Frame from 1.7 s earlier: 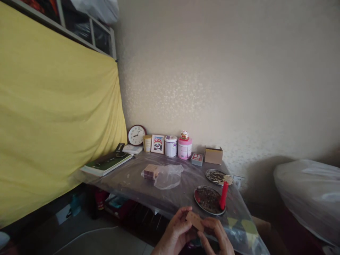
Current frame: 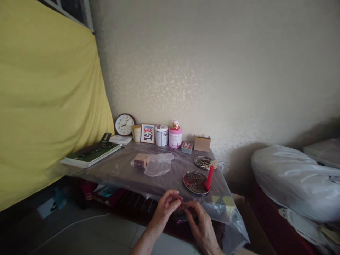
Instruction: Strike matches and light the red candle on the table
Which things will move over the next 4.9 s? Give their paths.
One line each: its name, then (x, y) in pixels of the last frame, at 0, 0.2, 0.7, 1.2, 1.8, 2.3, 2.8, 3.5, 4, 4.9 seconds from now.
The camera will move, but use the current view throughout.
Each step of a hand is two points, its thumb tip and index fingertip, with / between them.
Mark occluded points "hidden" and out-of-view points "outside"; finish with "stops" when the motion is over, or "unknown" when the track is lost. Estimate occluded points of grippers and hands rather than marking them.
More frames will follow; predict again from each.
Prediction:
small brown matchbox: (179, 202) (183, 202) (183, 203) (182, 204) (185, 201) (180, 203) (180, 202) (181, 205) (182, 216) (181, 223)
left hand: (179, 201)/(179, 194) (177, 199)/(180, 195) (175, 197)/(181, 201) (176, 198)/(181, 203) (180, 203)/(184, 196) (176, 200)/(180, 191) (177, 198)/(181, 193) (176, 198)/(183, 193) (179, 205)/(189, 202) (181, 210)/(192, 214)
right hand: (187, 210)/(184, 207) (190, 208)/(188, 206) (190, 207)/(188, 205) (189, 209)/(187, 206) (190, 206)/(189, 204) (187, 213)/(184, 205) (186, 215)/(182, 207) (193, 204)/(191, 203) (191, 207)/(187, 208) (189, 217)/(188, 221)

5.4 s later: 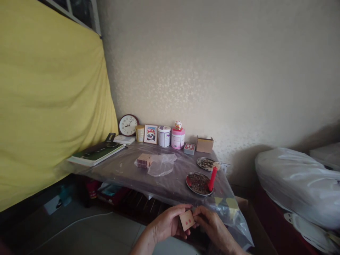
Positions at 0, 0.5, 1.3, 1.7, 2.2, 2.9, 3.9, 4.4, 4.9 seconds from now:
small brown matchbox: (187, 220) (190, 220) (190, 221) (189, 214) (191, 217) (190, 215) (187, 206) stops
wooden matchstick: hidden hidden (198, 217) (196, 206) (196, 206) (207, 200) (197, 204) stops
left hand: (183, 208)/(192, 207) (185, 224)/(192, 211) (183, 225)/(190, 211) (185, 219)/(188, 205) (188, 227)/(191, 208) (186, 225)/(189, 206) (185, 213)/(185, 198) stops
right hand: (195, 216)/(194, 222) (197, 217)/(196, 221) (199, 216)/(200, 219) (197, 208)/(196, 210) (197, 206)/(197, 211) (213, 200)/(213, 200) (200, 205)/(201, 204) stops

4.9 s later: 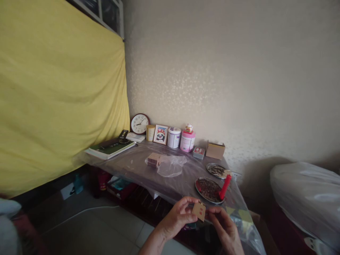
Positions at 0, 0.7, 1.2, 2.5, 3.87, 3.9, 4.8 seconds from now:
small brown matchbox: (199, 211) (197, 206) (195, 206) (199, 207) (199, 206) (199, 206) (212, 212)
wooden matchstick: (208, 212) (204, 208) (205, 204) (204, 210) (204, 207) (204, 208) (221, 213)
left hand: (197, 220)/(198, 203) (196, 212)/(196, 199) (192, 207)/(193, 199) (195, 208)/(199, 204) (195, 208)/(198, 204) (196, 208)/(198, 204) (206, 210)/(208, 208)
right hand: (210, 214)/(210, 213) (204, 215)/(202, 208) (209, 210)/(207, 205) (209, 217)/(204, 212) (211, 216)/(206, 212) (211, 216)/(207, 212) (231, 224)/(226, 218)

